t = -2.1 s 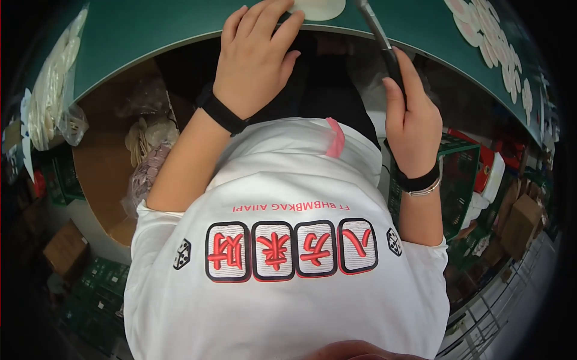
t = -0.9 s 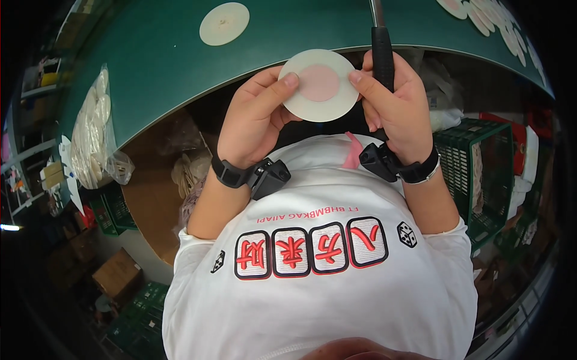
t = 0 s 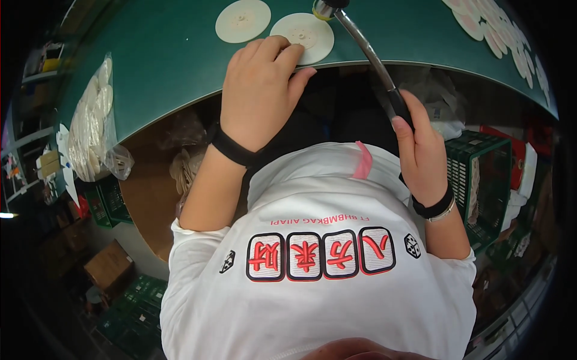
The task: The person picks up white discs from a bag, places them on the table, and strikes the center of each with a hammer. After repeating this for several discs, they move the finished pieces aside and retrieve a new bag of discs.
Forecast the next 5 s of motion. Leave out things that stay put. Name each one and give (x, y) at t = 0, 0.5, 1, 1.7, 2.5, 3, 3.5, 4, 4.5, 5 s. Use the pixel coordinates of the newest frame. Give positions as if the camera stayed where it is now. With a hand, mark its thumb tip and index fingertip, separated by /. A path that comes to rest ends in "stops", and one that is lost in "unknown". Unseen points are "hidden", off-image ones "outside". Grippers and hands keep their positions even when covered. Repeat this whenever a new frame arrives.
mallet with yellow tip and black grip: (380, 68) (363, 73) (398, 62) (373, 91) (424, 53) (446, 42) hidden hidden hidden hidden
white disc with pink center: (302, 38) (305, 39) (309, 36) (302, 46) (318, 64) (352, 86) (487, 22) stops
white disc with pink center: hidden hidden hidden hidden hidden hidden hidden hidden outside (342, 15)
left hand: (297, 68)/(299, 50) (303, 80)/(301, 57) (301, 82)/(300, 56) (307, 84)/(308, 62) (317, 59)/(313, 50) (355, 65)/(364, 65) (419, 96)/(421, 76) unknown
right hand: (395, 119)/(398, 98) (388, 118)/(389, 82) (385, 114)/(386, 77) (391, 126)/(394, 94) (407, 101)/(412, 95) (425, 92)/(429, 83) (506, 29)/(507, 37) (493, 18)/(494, 27) (485, 9)/(487, 18) (480, 7)/(482, 17)

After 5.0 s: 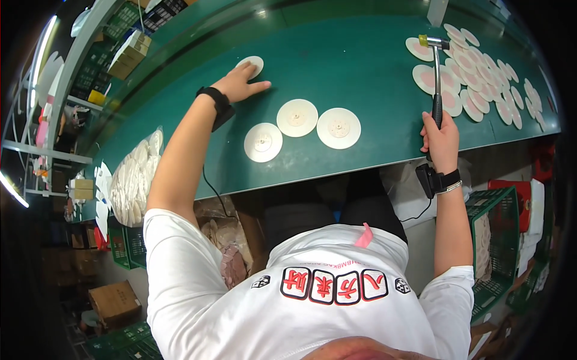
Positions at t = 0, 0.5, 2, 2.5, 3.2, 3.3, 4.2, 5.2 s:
mallet with yellow tip and black grip: (437, 87) (434, 90) (392, 66) (390, 66) (396, 69) (398, 67) (400, 70) (398, 74)
white disc with pink center: (249, 68) (227, 143) stops
left hand: (266, 85)/(256, 68) (248, 167)/(236, 143) (294, 150)/(290, 125) (286, 141)/(288, 123) (284, 148)/(288, 127) (285, 148)/(289, 128) (287, 148)/(292, 128) (291, 152)/(292, 132)
right hand: (423, 112)/(426, 119) (421, 115)/(423, 122) (386, 95)/(388, 104) (382, 94)/(384, 98) (387, 98)/(389, 104) (388, 98)/(389, 103) (390, 98)/(391, 104) (394, 95)/(392, 105)

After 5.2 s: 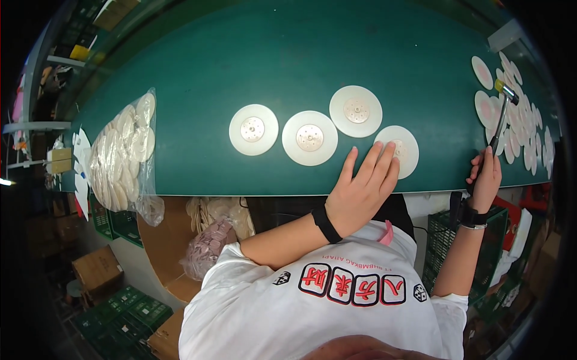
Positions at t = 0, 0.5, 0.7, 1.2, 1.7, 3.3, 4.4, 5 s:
mallet with yellow tip and black grip: (499, 129) (505, 139) (521, 188) (456, 201) (441, 196) (442, 104) (437, 102) (446, 119)
left hand: (380, 182)/(393, 159) (380, 193)/(394, 168) (380, 195)/(396, 170) (373, 206)/(391, 179) (376, 193)/(390, 175) (366, 149)/(369, 128) (366, 147)/(370, 127) (370, 162)/(378, 146)
right hand: (488, 147)/(480, 153) (490, 159)/(483, 161) (494, 188)/(490, 183) (436, 237)/(436, 230) (425, 235)/(425, 228) (430, 135)/(422, 136) (425, 132)/(418, 133) (434, 149)/(427, 150)

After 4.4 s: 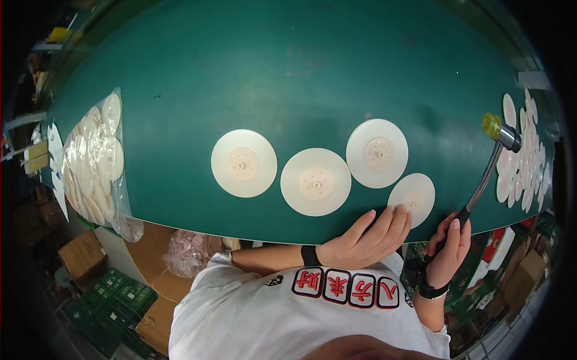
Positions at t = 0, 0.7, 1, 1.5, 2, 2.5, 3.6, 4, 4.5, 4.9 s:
mallet with yellow tip and black grip: (481, 187) (484, 218) (485, 232) (461, 285) (442, 307) (432, 303) (431, 303) (432, 310) (432, 301) (432, 312)
white disc with pink center: (411, 201) (411, 201) (411, 201) (411, 206) (409, 212) (411, 215) (412, 220) (407, 213) (409, 223) (398, 223)
left hand: (391, 236)/(404, 213) (393, 257)/(407, 245) (396, 269)/(414, 260) (391, 284)/(418, 282) (385, 295)/(414, 296) (393, 297)/(413, 295) (389, 305)/(416, 308) (385, 303)/(402, 304) (392, 308)/(407, 323) (376, 310)/(396, 306)
right hand: (456, 218)/(448, 214) (459, 246)/(451, 241) (458, 258)/(452, 255) (440, 310)/(447, 299) (425, 326)/(438, 318) (423, 321)/(435, 314) (420, 319)/(431, 313) (415, 326)/(427, 321) (419, 317)/(429, 310) (411, 319)/(421, 316)

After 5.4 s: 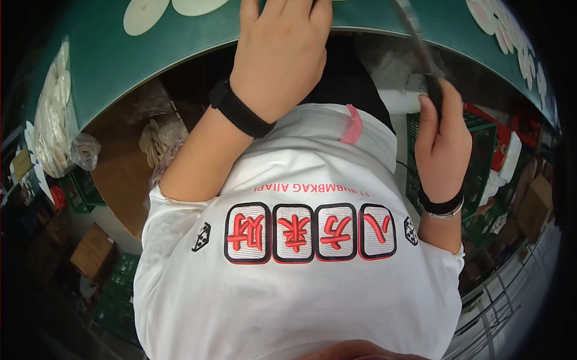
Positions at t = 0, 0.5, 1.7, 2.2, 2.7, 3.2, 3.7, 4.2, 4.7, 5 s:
mallet with yellow tip and black grip: (421, 49) (405, 45) (465, 19) (463, 31) (422, 34) (448, 31) (395, 26) (382, 26) (436, 39) (442, 42)
white disc with pink center: hidden hidden (370, 36) outside outside outside outside outside (332, 5) (331, 6)
left hand: (317, 32)/outside (325, 24)/outside (374, 8)/(374, 12) outside (334, 20)/outside (324, 24)/outside (299, 25)/outside (294, 35)/(307, 10) stops
right hand: (412, 95)/(424, 80) (414, 86)/(420, 71) (430, 46)/(433, 44) (442, 60)/(437, 58) (424, 84)/(433, 59) (425, 77)/(435, 49) (405, 76)/(412, 50) (392, 71)/(398, 44) (412, 89)/(424, 64) (421, 93)/(435, 68)

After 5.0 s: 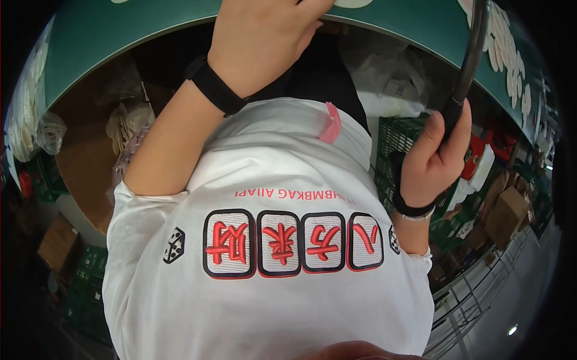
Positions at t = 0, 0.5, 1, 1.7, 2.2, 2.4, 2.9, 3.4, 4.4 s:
mallet with yellow tip and black grip: (469, 68) (476, 52) (488, 56) (505, 61) hidden hidden (452, 27) (452, 30) (430, 12)
white disc with pink center: (352, 2) outside (358, 35) (389, 37) (488, 34) stops
left hand: (316, 20)/outside (339, 11)/outside outside/(369, 13) (425, 29)/(413, 10) outside unknown
right hand: (437, 112)/(455, 90) (443, 87)/(441, 73) (439, 69)/(443, 70) (476, 70)/(476, 70) (503, 50)/(498, 51) (494, 45)/(485, 44) (465, 90)/(468, 72) (443, 87)/(458, 63) (410, 68)/(424, 40)

